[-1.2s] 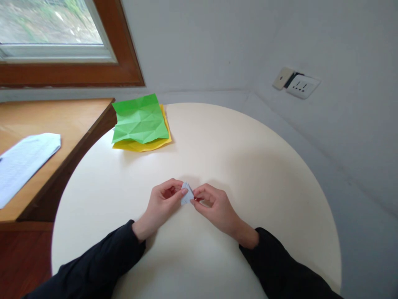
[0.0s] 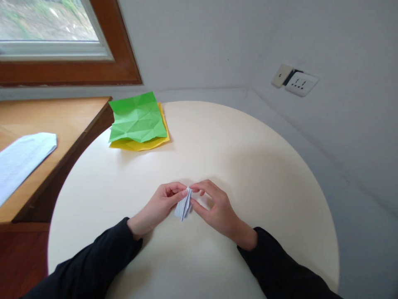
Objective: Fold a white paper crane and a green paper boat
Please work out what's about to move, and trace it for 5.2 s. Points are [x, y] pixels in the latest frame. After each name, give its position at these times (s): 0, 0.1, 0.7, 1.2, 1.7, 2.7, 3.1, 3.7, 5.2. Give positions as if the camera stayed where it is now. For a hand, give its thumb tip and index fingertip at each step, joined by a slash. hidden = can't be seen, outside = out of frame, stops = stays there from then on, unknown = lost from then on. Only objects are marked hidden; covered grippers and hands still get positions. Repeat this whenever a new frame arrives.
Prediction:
white paper crane: [184, 204] [184, 204] [183, 207] [182, 207] [183, 203] [185, 203] [189, 206] [187, 198] [194, 204]
left hand: [190, 191]/[191, 197] [190, 192]/[190, 197] [190, 193]/[188, 201] [194, 194]/[190, 202] [193, 192]/[190, 199] [195, 198]/[191, 196] [196, 202]/[190, 201] [192, 194]/[193, 191] [193, 196]/[192, 206]
right hand: [192, 198]/[190, 191] [193, 198]/[190, 192] [192, 198]/[193, 195] [192, 199]/[194, 198] [192, 197]/[193, 199] [195, 195]/[194, 199] [195, 191]/[196, 195] [189, 199]/[193, 190] [194, 198]/[187, 189]

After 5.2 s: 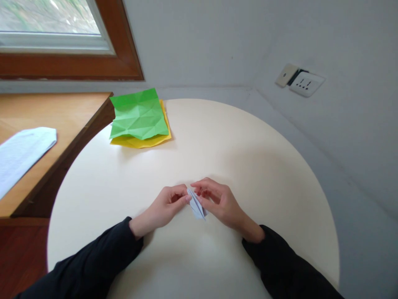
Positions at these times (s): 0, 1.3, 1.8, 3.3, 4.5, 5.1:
white paper crane: [196, 203] [193, 208] [193, 210] [191, 195] [191, 197] [192, 199]
left hand: [195, 195]/[194, 205] [195, 196]/[187, 208] [195, 198]/[187, 210] [188, 189]/[187, 199] [192, 192]/[188, 197] [192, 192]/[192, 196]
right hand: [197, 198]/[189, 188] [195, 199]/[192, 193] [197, 200]/[195, 194] [194, 199]/[190, 194] [196, 195]/[194, 194] [196, 193]/[196, 197]

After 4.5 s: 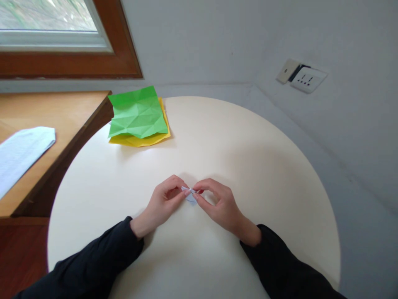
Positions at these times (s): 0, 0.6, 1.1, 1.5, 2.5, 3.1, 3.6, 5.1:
left hand: [192, 190]/[188, 196] [192, 191]/[192, 194] [192, 190]/[193, 195] [193, 191]/[191, 199] [192, 190]/[190, 197] [184, 180]/[189, 188] [189, 185]/[187, 194] [190, 193]/[186, 197]
right hand: [196, 193]/[193, 192] [196, 191]/[195, 195] [198, 191]/[198, 192] [197, 194]/[197, 196] [196, 197]/[194, 194] [195, 192]/[195, 180] [196, 192]/[194, 190] [196, 193]/[191, 195]

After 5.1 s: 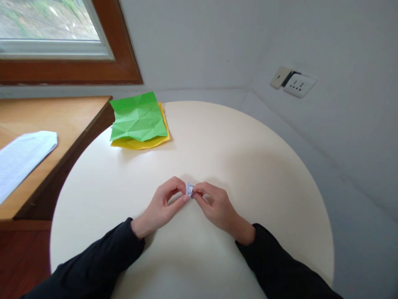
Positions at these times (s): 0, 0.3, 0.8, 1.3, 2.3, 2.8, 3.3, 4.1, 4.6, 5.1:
white paper crane: [190, 190] [190, 190] [191, 187] [191, 185] [196, 182] [193, 187] [186, 189] [182, 195] [183, 195] [192, 200]
left hand: [189, 193]/[186, 197] [189, 194]/[186, 198] [185, 188]/[184, 194] [188, 188]/[186, 192] [182, 180]/[181, 187] [193, 191]/[188, 191] [187, 181]/[182, 186] unknown
right hand: [195, 194]/[190, 195] [195, 193]/[193, 194] [195, 191]/[195, 191] [194, 193]/[192, 191] [203, 183]/[204, 190] [197, 186]/[204, 194] [194, 190]/[197, 196] [187, 202]/[183, 198] [191, 200]/[189, 199] [197, 198]/[195, 205]

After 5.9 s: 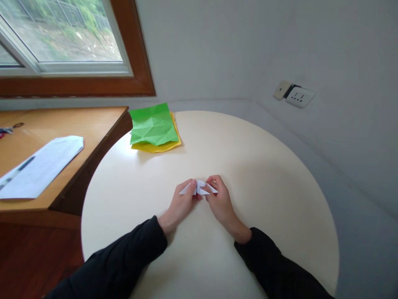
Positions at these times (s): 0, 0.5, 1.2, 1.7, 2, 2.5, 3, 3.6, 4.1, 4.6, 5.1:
right hand: [201, 184]/[206, 186] [203, 185]/[209, 201] [205, 185]/[206, 199] [203, 190]/[201, 203] [204, 189]/[199, 201] [204, 188]/[197, 201] [204, 189]/[198, 202] [203, 188]/[197, 202] [203, 189]/[197, 202] [203, 191]/[198, 205] [203, 193]/[200, 206]

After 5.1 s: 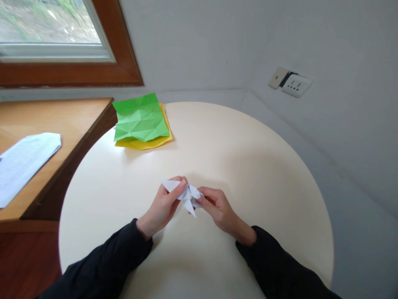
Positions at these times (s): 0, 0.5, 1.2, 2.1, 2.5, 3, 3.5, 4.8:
white paper crane: [188, 195] [189, 196] [189, 193] [200, 181] [198, 191] stops
left hand: [189, 182]/[187, 193] [190, 183]/[185, 195] [190, 183]/[187, 193] [191, 182]/[188, 194] [197, 186]/[195, 198] stops
right hand: [194, 196]/[193, 208] [195, 195]/[193, 207] [193, 196]/[193, 210] [212, 174]/[210, 182] [200, 183]/[208, 197] [203, 183]/[207, 200] stops

